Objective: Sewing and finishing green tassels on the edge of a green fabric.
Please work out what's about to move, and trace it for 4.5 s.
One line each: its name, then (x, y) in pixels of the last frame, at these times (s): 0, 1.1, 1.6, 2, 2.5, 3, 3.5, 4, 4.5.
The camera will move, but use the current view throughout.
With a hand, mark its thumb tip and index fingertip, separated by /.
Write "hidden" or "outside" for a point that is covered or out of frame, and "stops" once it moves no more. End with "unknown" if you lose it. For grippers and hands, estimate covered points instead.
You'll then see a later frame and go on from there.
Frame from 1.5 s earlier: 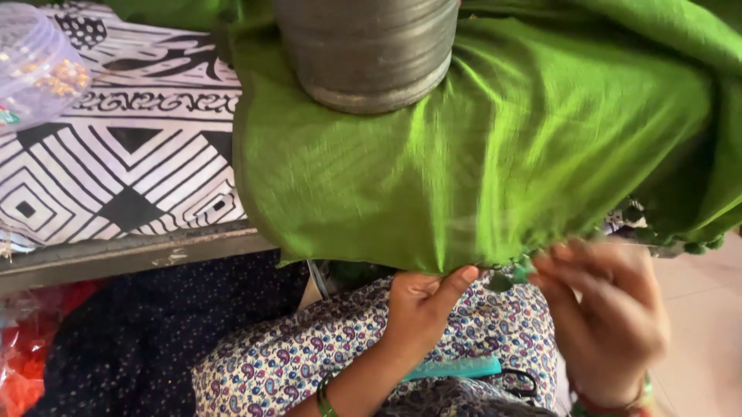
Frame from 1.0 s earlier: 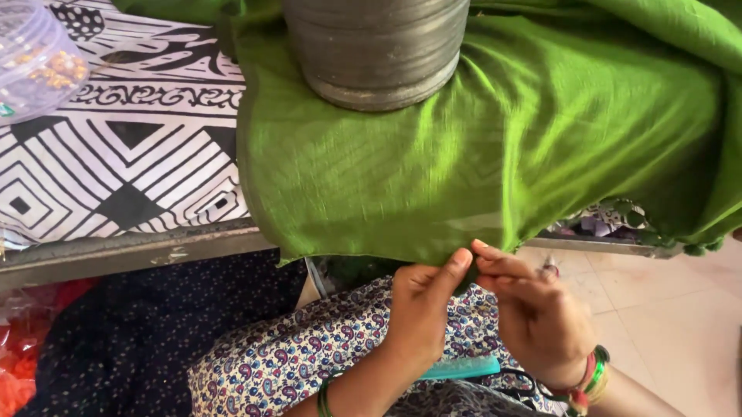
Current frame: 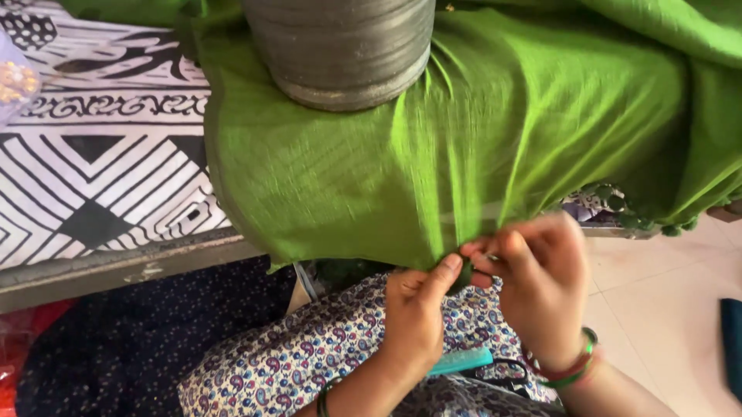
turquoise comb: (457, 361) (457, 361) (457, 361) (457, 361) (457, 361) (457, 361) (457, 361) (421, 407) (580, 355)
dark green tassel thread bundle: (461, 275) (541, 195) (557, 173) (570, 330) (444, 326) (443, 296) (455, 310) (432, 290) (446, 301)
green fabric: (452, 151) (450, 149) (456, 144) (470, 155) (469, 152) (479, 133) (469, 149) (422, 201) (479, 137)
sewing needle: (487, 254) (692, 88) hidden hidden hidden hidden hidden hidden hidden
left hand: (454, 259)/(476, 266) (446, 246)/(464, 253) (440, 248)/(453, 251) (430, 266)/(432, 258) (442, 262)/(455, 265) (433, 250)/(436, 238) (442, 241)/(445, 245) (445, 235)/(449, 231) (454, 227)/(446, 241)
right hand: (508, 237)/(511, 241) (646, 131)/(648, 130) unknown

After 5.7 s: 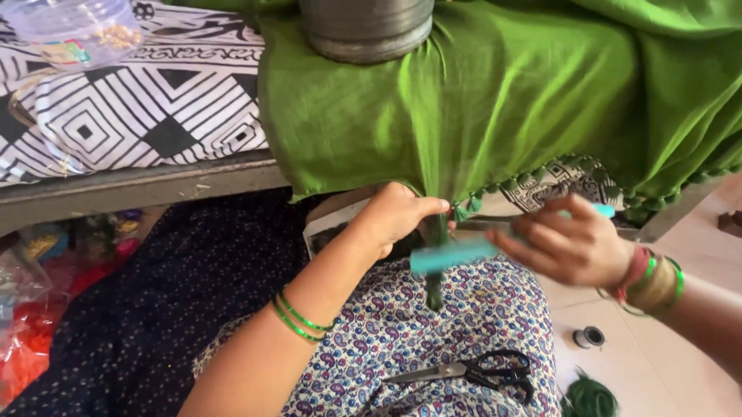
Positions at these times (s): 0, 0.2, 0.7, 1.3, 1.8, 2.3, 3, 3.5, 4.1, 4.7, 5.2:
turquoise comb: (493, 244) (497, 213) (483, 223) (487, 297) (599, 227) (576, 234) (403, 306) stops
black-handled scissors: (466, 371) (466, 371) (466, 371) (466, 371) (466, 371) (466, 371) (482, 362) (580, 312) (572, 274) (477, 344) (477, 344)
dark green tassel thread bundle: (435, 257) (434, 265) (431, 255) (432, 260) (455, 251) (446, 253) (412, 247) (411, 271) (414, 274) (436, 236) (444, 265)
green fabric: (475, 104) (474, 105) (466, 107) (473, 113) (490, 116) (480, 122) (439, 145) (437, 152) (459, 146) (448, 128) (462, 139)
left hand: (445, 203)/(444, 214) (445, 206)/(437, 220) (445, 206)/(438, 221) (442, 209)/(448, 213) (459, 210)/(465, 206) (449, 217)/(456, 220) (444, 195)/(446, 190) (454, 232)/(449, 219) (462, 233)/(458, 227) (436, 232)/(443, 229) (443, 232)/(437, 222)
right hand: (516, 241)/(489, 230) (513, 231)/(483, 216) (506, 231)/(482, 217) (507, 289)/(477, 280) (525, 227)/(539, 220) (523, 256)/(533, 249) (539, 405)/(519, 384) (633, 376)/(629, 342) (619, 336)/(611, 299) (486, 310)/(474, 291) (454, 236)/(447, 233)

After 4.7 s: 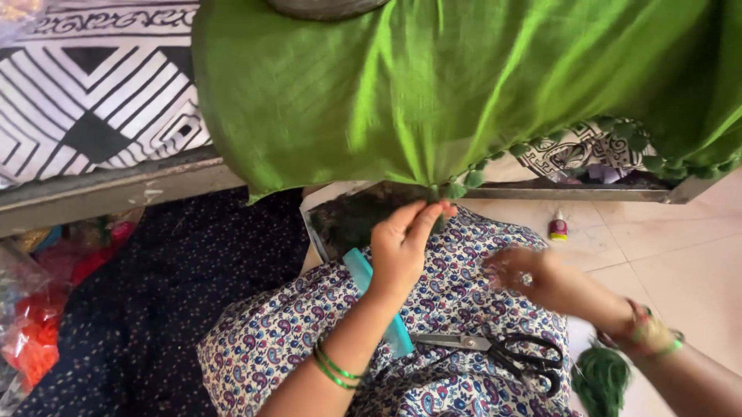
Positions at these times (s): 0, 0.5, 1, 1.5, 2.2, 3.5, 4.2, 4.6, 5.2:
turquoise comb: (380, 303) (380, 303) (386, 321) (416, 333) (517, 243) (433, 319) stops
dark green tassel thread bundle: (437, 214) (446, 247) (433, 233) (426, 236) (433, 236) (437, 241) (445, 230) (466, 234) hidden
green fabric: (446, 83) (464, 96) (425, 132) (432, 107) (459, 92) (461, 90) (482, 83) (447, 94) (439, 79)
left hand: (436, 209)/(446, 205) (443, 212)/(437, 198) (450, 200)/(451, 194) (450, 194)/(457, 194) (444, 200)/(448, 207) (440, 228)/(447, 224) (469, 231)/(461, 221) (465, 213)/(471, 209) (483, 202)/(483, 202)
right hand: (496, 290)/(484, 269) (458, 212)/(451, 209) (385, 327)/(392, 300) (458, 331)/(430, 314) (529, 234)/(493, 231) (447, 196)/(433, 201) (470, 209)/(454, 212) (480, 224)/(471, 230) (237, 193)/(206, 183)

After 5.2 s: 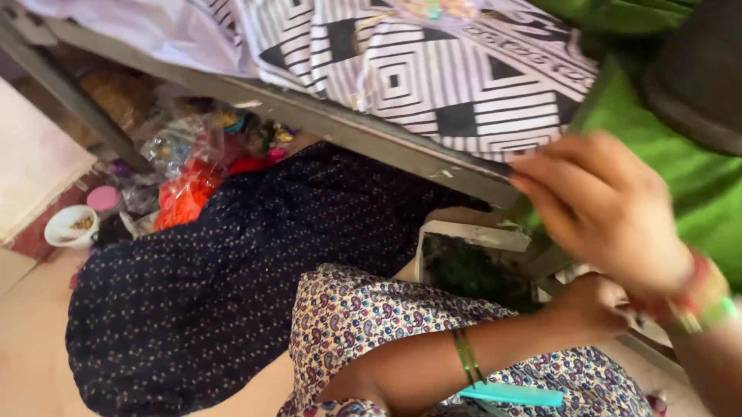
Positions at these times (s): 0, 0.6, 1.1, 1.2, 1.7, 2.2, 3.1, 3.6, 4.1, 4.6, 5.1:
dark green tassel thread bundle: hidden hidden hidden hidden hidden hidden hidden hidden hidden (611, 307) (601, 294)
green fabric: (678, 185) (660, 178) (664, 173) (666, 169) (646, 211) (695, 215) (674, 209) (674, 215) (680, 214) (685, 213) (707, 209)
thin gold thread: hidden hidden (353, 96) (354, 91) (392, 203) (490, 267) (645, 367) (611, 363) (606, 352) (645, 341) (619, 295)
left hand: (644, 316)/(640, 316) (669, 324)/(664, 306) (681, 337)/(668, 334) (677, 336)/(666, 332) (662, 325)/(646, 313) (644, 332)/(649, 337) (625, 318)/(635, 325) (630, 321)/(639, 327) (621, 312)/(628, 319) (618, 308)/(619, 316) (606, 317)/(606, 317)
right hand: (525, 181)/(521, 161) (381, 194)/(355, 174) (392, 136)/(361, 125) (390, 138)/(369, 126) (447, 318)/(408, 285) (665, 377)/(655, 367) (709, 386)/(710, 388) (621, 370)/(662, 360) (616, 372)/(629, 357) (691, 380)/(686, 357) (656, 304)/(636, 288)

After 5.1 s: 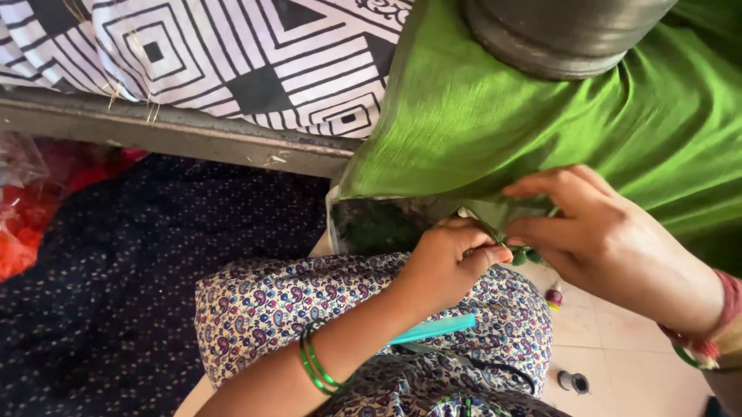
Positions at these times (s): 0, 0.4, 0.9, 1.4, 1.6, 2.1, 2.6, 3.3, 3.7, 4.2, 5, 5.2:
dark green tassel thread bundle: (493, 237) (462, 243) (482, 264) (459, 249) (451, 255) (474, 255) (456, 251) (465, 248) (489, 254) (487, 260) (483, 266) (479, 270)
green fabric: (562, 133) (562, 128) (565, 138) (570, 146) (566, 143) (580, 150) (579, 147) (569, 145) (550, 149) (543, 152) stops
thin gold thread: (506, 237) (487, 226) (502, 251) (506, 262) (505, 261) (503, 257) (500, 257) (498, 251) (497, 249) (492, 252) (499, 252) (493, 251)
left hand: (500, 259)/(501, 257) (482, 239)/(488, 226) (490, 256)/(496, 252) (488, 257)/(488, 246) (482, 256)/(478, 245) (487, 259)/(484, 252) (487, 261)/(485, 249) (493, 260)/(493, 247) (491, 255)/(482, 243) (487, 255)/(477, 252) (495, 242)/(482, 256) (490, 252)/(483, 245)
right hand: (535, 241)/(515, 231) (501, 224)/(487, 212) (524, 254)/(520, 228) (541, 293)/(521, 269) (518, 260)/(487, 239) (521, 257)/(512, 232) (541, 291)/(512, 265) (508, 252)/(516, 240) (507, 256)/(502, 256) stops

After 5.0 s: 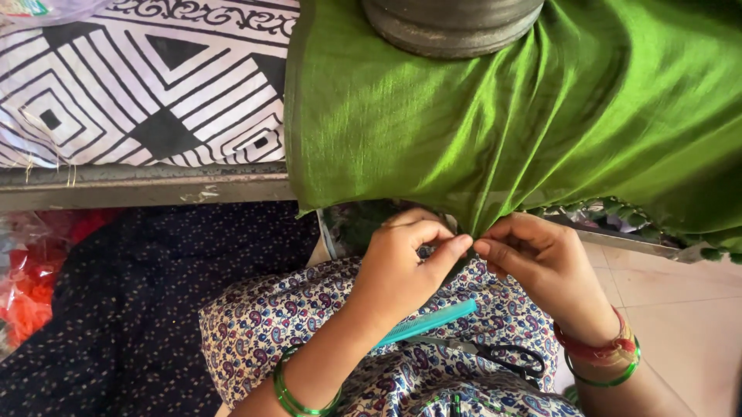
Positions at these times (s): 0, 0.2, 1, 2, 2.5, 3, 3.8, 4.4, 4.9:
dark green tassel thread bundle: (459, 261) (456, 265) (449, 270) (461, 244) (469, 245) (460, 251) (454, 280) (468, 253) (472, 246)
green fabric: (499, 130) (500, 129) (496, 129) (491, 134) (495, 133) (489, 137) (498, 133) (488, 133) (478, 132)
thin gold thread: (474, 243) (468, 244) (467, 246) (470, 249) (478, 254) (477, 263) (462, 254) (471, 260) (481, 259)
left hand: (464, 238)/(456, 251) (460, 249)/(452, 242) (452, 243)/(456, 250) (464, 264)/(459, 263) (463, 275)/(458, 275) (469, 272)/(473, 259) (460, 261)/(458, 260) (467, 270)/(462, 263) (481, 281)/(477, 268)
right hand: (483, 248)/(482, 245) (482, 248)/(482, 245) (474, 250)/(476, 246) (484, 241)/(492, 235) (511, 256)/(505, 242) (502, 284)/(486, 265) (477, 267)/(468, 252) (484, 262)/(484, 250) (499, 247)/(503, 239)

